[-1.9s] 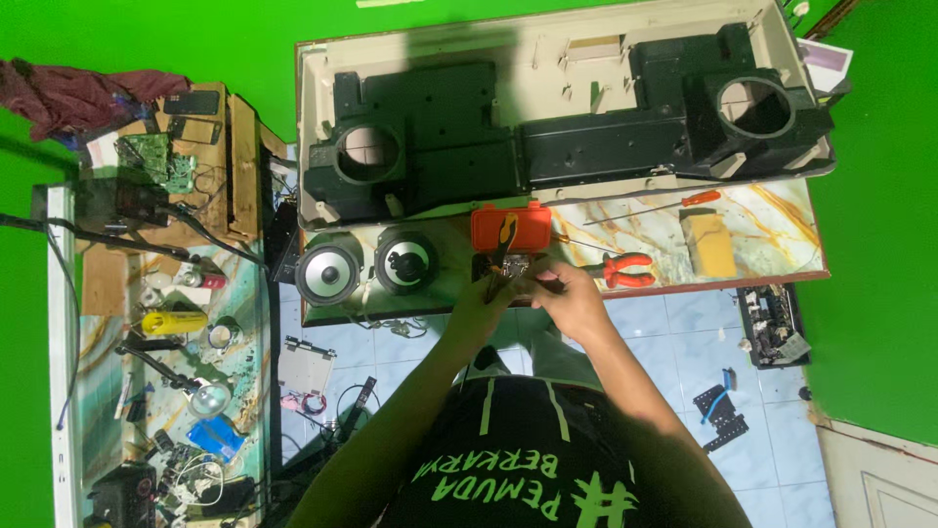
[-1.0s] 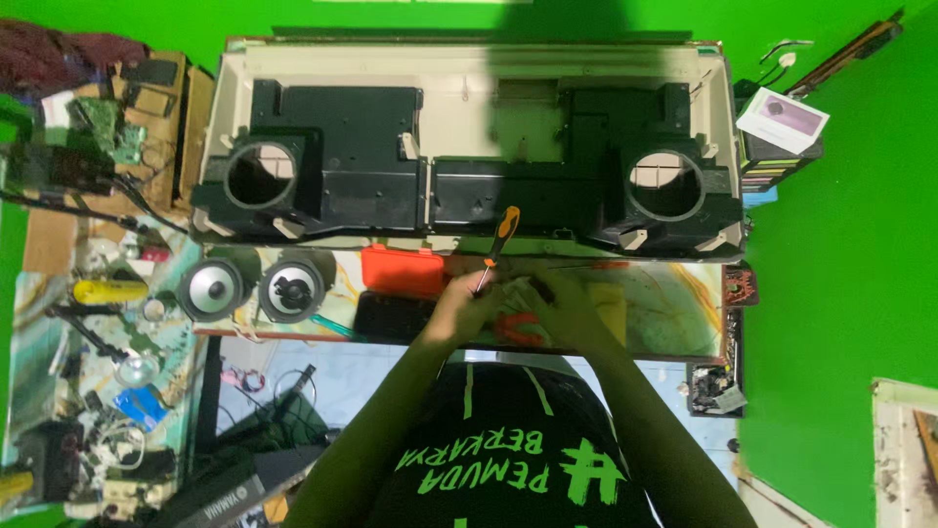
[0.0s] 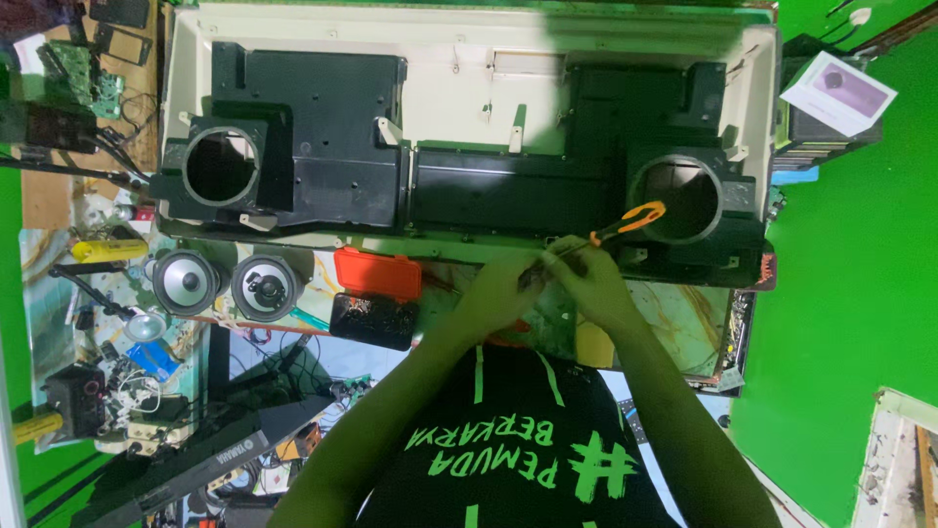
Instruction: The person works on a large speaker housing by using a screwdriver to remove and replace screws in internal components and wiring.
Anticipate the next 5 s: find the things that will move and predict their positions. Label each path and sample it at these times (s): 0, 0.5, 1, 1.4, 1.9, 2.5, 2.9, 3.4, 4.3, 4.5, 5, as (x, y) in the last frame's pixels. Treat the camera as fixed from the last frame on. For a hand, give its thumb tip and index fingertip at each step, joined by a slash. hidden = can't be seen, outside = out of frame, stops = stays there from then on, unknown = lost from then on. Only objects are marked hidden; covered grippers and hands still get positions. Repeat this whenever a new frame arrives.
orange and black handled screwdriver: (598, 236) (649, 217) (671, 232) (671, 228) (676, 228) (678, 232) (674, 229) (683, 229) (642, 212) (635, 216) (623, 214)
left hand: (543, 279)/(550, 266) (530, 249)/(532, 236) (519, 227)/(521, 226) (517, 223)/(522, 223) (519, 225)/(524, 224) (519, 226)/(522, 225) (521, 228)/(524, 225) (523, 216)/(528, 199) (529, 210)/(527, 184) stops
right hand: (548, 261)/(544, 261) (557, 244)/(553, 238) (574, 229)/(579, 221) (573, 225)/(571, 222) (577, 222)/(575, 219) (579, 226)/(575, 223) (573, 228)/(571, 225) (582, 224)/(578, 221) (567, 205)/(569, 202) (564, 205)/(566, 199) (557, 207)/(558, 200)

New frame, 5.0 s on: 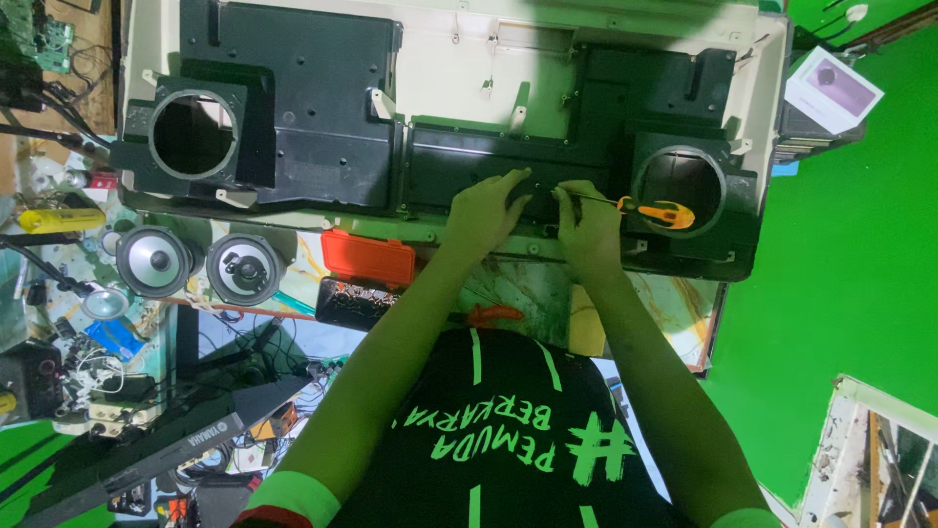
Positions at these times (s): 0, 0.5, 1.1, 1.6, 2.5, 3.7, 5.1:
orange and black handled screwdriver: (627, 205) (605, 216) (593, 182) (568, 167) (586, 167) (598, 175) (580, 177)
left hand: (529, 198)/(527, 169) (528, 198)/(526, 168) (521, 192)/(523, 166) (590, 193)/(596, 147) (590, 186)/(574, 130) (581, 188)/(585, 167) (556, 197)/(562, 173)
right hand: (560, 194)/(560, 187) (554, 201)/(555, 192) (548, 190)/(551, 183) (545, 184)/(550, 173) (591, 180)/(601, 152) (590, 190)/(597, 161) (583, 192)/(593, 155)

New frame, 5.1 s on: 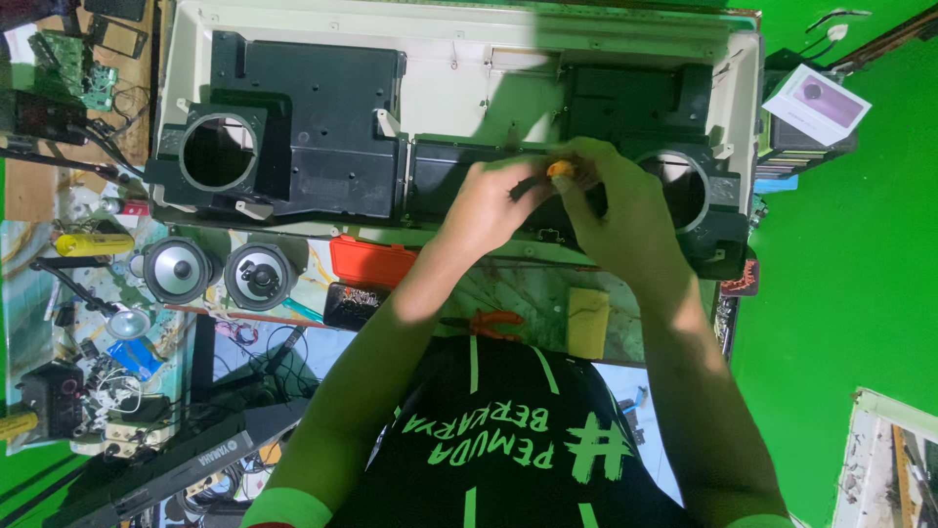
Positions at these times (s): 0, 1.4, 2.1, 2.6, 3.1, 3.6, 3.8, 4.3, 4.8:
left hand: (543, 195)/(547, 172) (552, 196)/(554, 168) (551, 208)/(546, 164) (544, 207)/(550, 183) (557, 193)/(554, 164) (546, 196)/(554, 172) (554, 209)/(551, 180) (541, 201)/(548, 182) (557, 192)/(570, 169)
right hand: (559, 179)/(566, 145) (559, 184)/(556, 157) (552, 190)/(566, 157) (552, 187)/(556, 156) (566, 179)/(570, 155) (566, 187)/(551, 160) (565, 182)/(556, 159) (564, 182)/(552, 159) (569, 181)/(558, 152)

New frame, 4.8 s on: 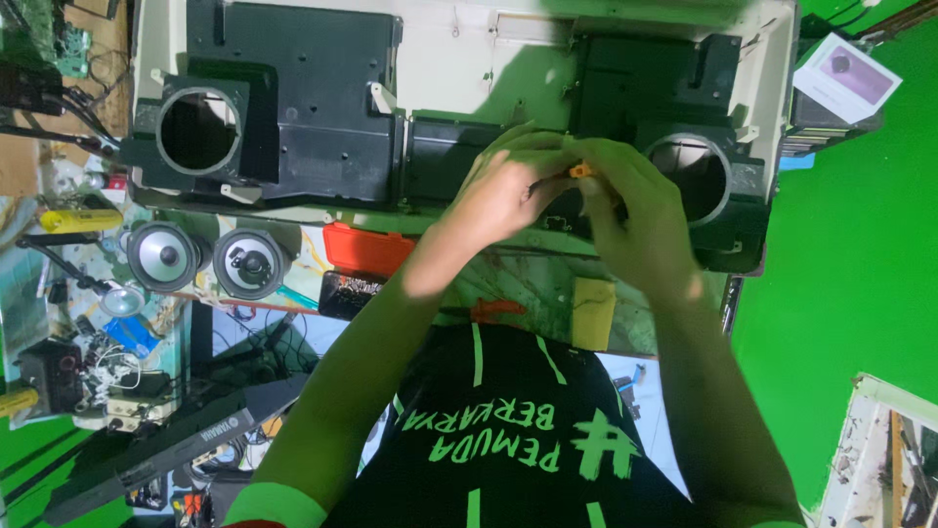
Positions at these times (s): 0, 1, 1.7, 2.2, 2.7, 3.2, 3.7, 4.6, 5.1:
orange and black handled screwdriver: (577, 172) (573, 166) (523, 203) (367, 240) (258, 331) (332, 291) (364, 274) (366, 265) (350, 269)
left hand: (567, 183)/(582, 157) (557, 183)/(571, 154) (533, 252)/(549, 243) (375, 279)/(379, 302) (266, 354)/(259, 377) (325, 325)/(327, 311) (350, 296)/(349, 291) (350, 291)/(354, 283) (336, 303)/(341, 286)
right hand: (584, 178)/(572, 145) (578, 199)/(595, 136) (515, 274)/(520, 268) (473, 303)/(469, 291) (362, 346)/(373, 348) (365, 319)/(363, 311) (381, 293)/(385, 287) (382, 299)/(383, 296) (355, 309)/(350, 302)

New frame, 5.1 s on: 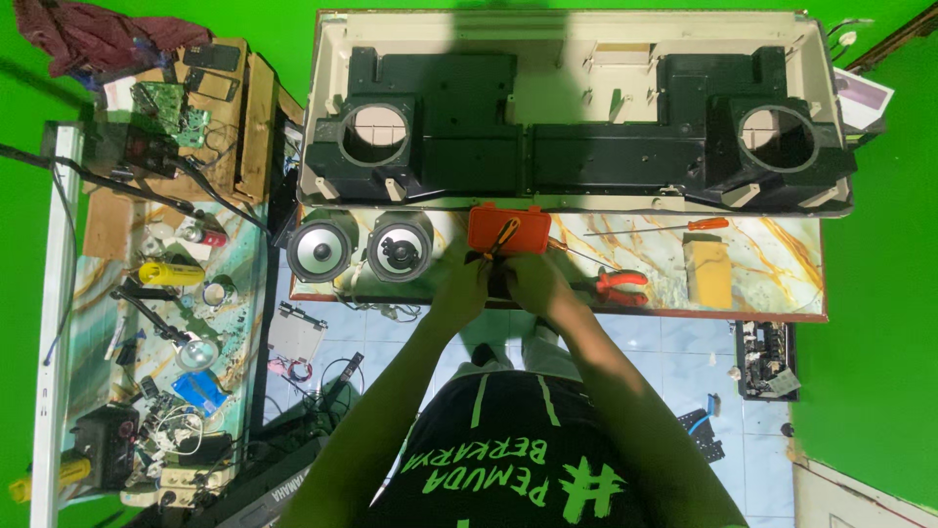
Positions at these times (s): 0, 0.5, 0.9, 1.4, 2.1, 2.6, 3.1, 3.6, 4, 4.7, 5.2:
orange and black handled screwdriver: (497, 245) (519, 259) (564, 281) (656, 242) (728, 187) (759, 163) (794, 151) (851, 140) (859, 155) stops
left hand: (483, 278)/(487, 262) (493, 272)/(502, 295) (537, 283)/(544, 280) (626, 250)/(627, 238) (707, 196)/(706, 196) (710, 164)/(711, 159) (718, 144)/(712, 144) (732, 132)/(724, 130) (719, 143)/(718, 132) (710, 153)/(711, 143) (706, 152)/(703, 142)
right hand: (509, 275)/(502, 272) (519, 293)/(518, 279) (554, 297)/(550, 274) (633, 262)/(631, 242) (718, 215)/(709, 199) (721, 174)/(723, 172) (722, 168)/(721, 166) (748, 152)/(744, 149) (778, 132)/(768, 125) stops

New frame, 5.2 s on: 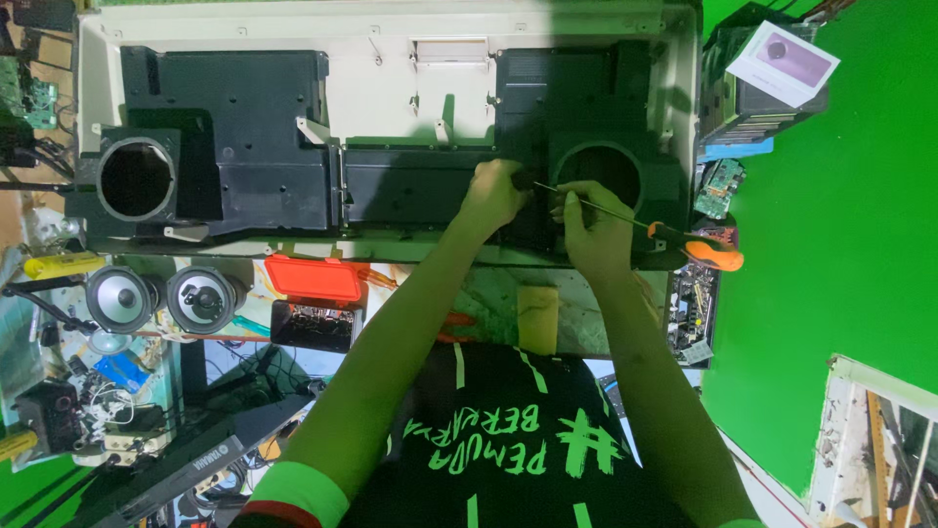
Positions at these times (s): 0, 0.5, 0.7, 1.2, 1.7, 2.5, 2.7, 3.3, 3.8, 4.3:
orange and black handled screwdriver: (651, 229) (653, 226) (655, 224) (652, 229) (651, 229) (599, 203) (590, 209) (587, 197) (596, 196) (590, 191)
right hand: (569, 195)/(559, 189) (569, 195)/(559, 188) (568, 194)/(560, 187) (568, 195)/(560, 188) (568, 196)/(560, 188) (548, 199)/(548, 190) (546, 199)/(546, 195) (539, 199)/(540, 191) stops

